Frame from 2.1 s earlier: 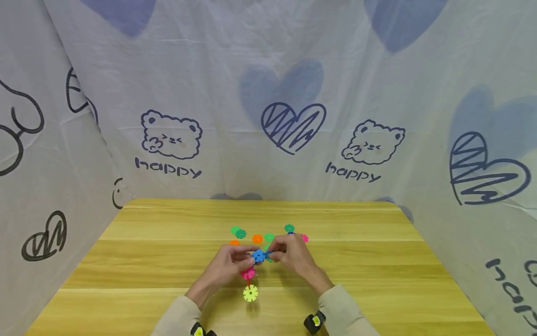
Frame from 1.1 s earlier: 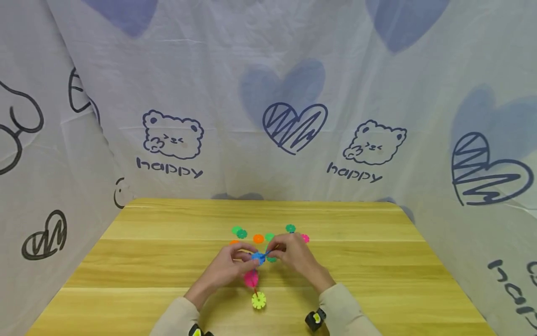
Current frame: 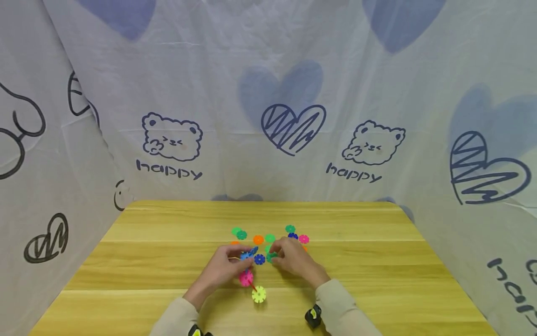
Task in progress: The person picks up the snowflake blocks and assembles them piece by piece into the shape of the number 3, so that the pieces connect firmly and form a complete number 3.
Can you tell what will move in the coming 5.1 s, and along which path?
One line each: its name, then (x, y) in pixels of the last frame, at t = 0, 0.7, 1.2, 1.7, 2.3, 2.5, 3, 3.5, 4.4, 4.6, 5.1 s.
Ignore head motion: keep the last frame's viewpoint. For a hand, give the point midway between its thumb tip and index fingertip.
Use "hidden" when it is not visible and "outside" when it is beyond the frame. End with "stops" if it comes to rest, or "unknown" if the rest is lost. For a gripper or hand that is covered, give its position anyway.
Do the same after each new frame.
multicolored snowflake block chain: (247, 278) (246, 281) (244, 282) (244, 283) (242, 282) (241, 283) (240, 284) (245, 281) (243, 291) stops
blue snowflake block: (253, 251) (255, 253) (254, 259) (256, 261) (256, 261) (256, 261) (255, 262) (256, 257) hidden hidden hidden
teal snowflake block: (271, 258) (273, 262) (272, 252) (268, 253) (267, 255) (266, 256) (265, 257) (263, 250) (252, 252) stops
right hand: (269, 253) (270, 255) (268, 244) (265, 245) (263, 246) (263, 246) (262, 247) (261, 241) (260, 249) (257, 254) (262, 256)

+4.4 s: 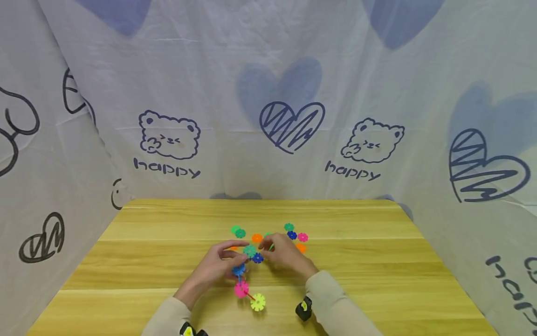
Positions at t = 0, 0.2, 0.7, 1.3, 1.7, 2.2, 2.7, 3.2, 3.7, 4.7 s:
dark blue snowflake block: (258, 258) (257, 257) (261, 260) (262, 246) (260, 246) (259, 248) stops

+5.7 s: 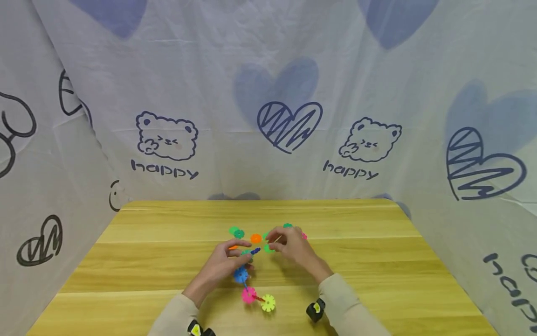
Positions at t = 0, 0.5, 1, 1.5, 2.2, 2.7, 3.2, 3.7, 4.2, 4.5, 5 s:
teal snowflake block: (246, 255) (246, 257) (246, 258) (247, 260) (247, 259) (247, 260) (250, 266) (252, 267) (247, 270) (239, 265) (231, 266)
dark blue snowflake block: (255, 251) (254, 253) (255, 253) (257, 255) (257, 256) (258, 257) (258, 259) (259, 258) (257, 260) (249, 255) (244, 259)
orange snowflake block: (300, 248) (300, 248) (297, 256) (282, 252) (268, 254) (266, 256) (266, 258) (268, 257) (264, 256) (254, 252) (244, 251)
left hand: (252, 246) (252, 249) (252, 251) (254, 252) (254, 252) (254, 252) (256, 255) (257, 255) (256, 253) (249, 247) (241, 245)
right hand: (267, 239) (292, 239) (292, 247) (276, 244) (265, 245) (263, 246) (261, 248) (262, 246) (263, 242) (274, 234) (267, 241)

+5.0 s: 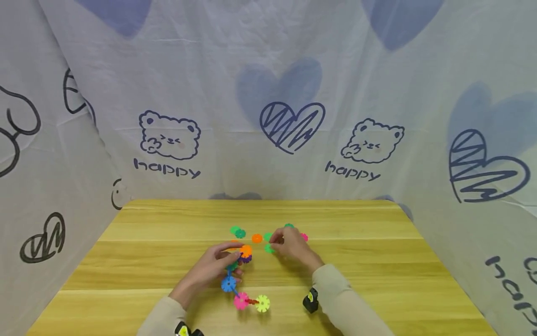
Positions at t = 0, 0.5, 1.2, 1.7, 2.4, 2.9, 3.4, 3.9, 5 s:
multicolored snowflake block chain: (242, 301) (245, 302) (251, 302) (253, 302) (252, 301) (253, 300) (250, 301) (252, 300) (253, 298)

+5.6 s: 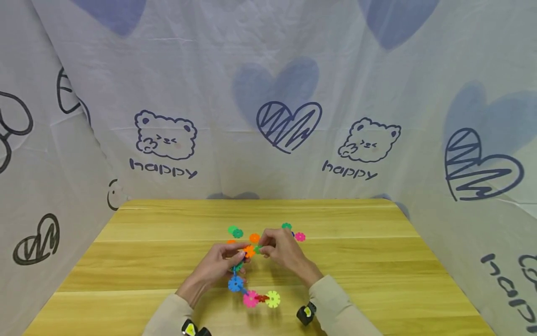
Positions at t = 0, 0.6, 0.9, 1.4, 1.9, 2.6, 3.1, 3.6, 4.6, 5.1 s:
brown snowflake block: hidden hidden hidden hidden hidden (281, 241) (281, 241) (282, 243) (275, 246) (270, 249)
right hand: (258, 245) (259, 245) (259, 243) (259, 244) (259, 246) (285, 228) (276, 238) (277, 241) (271, 240) (267, 244)

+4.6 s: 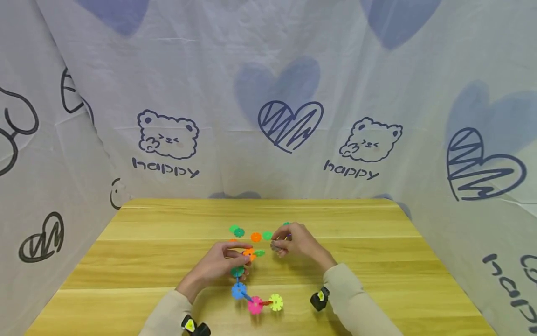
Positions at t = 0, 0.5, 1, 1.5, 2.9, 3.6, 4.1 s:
multicolored snowflake block chain: (256, 304) (258, 304) (260, 303) (259, 300) (248, 302) (230, 293) (224, 292)
brown snowflake block: (276, 245) (271, 248) (270, 249) (270, 247) (269, 252) (271, 259) (268, 262)
right hand: (272, 239) (268, 243) (268, 243) (267, 242) (263, 244) (261, 248) (259, 250)

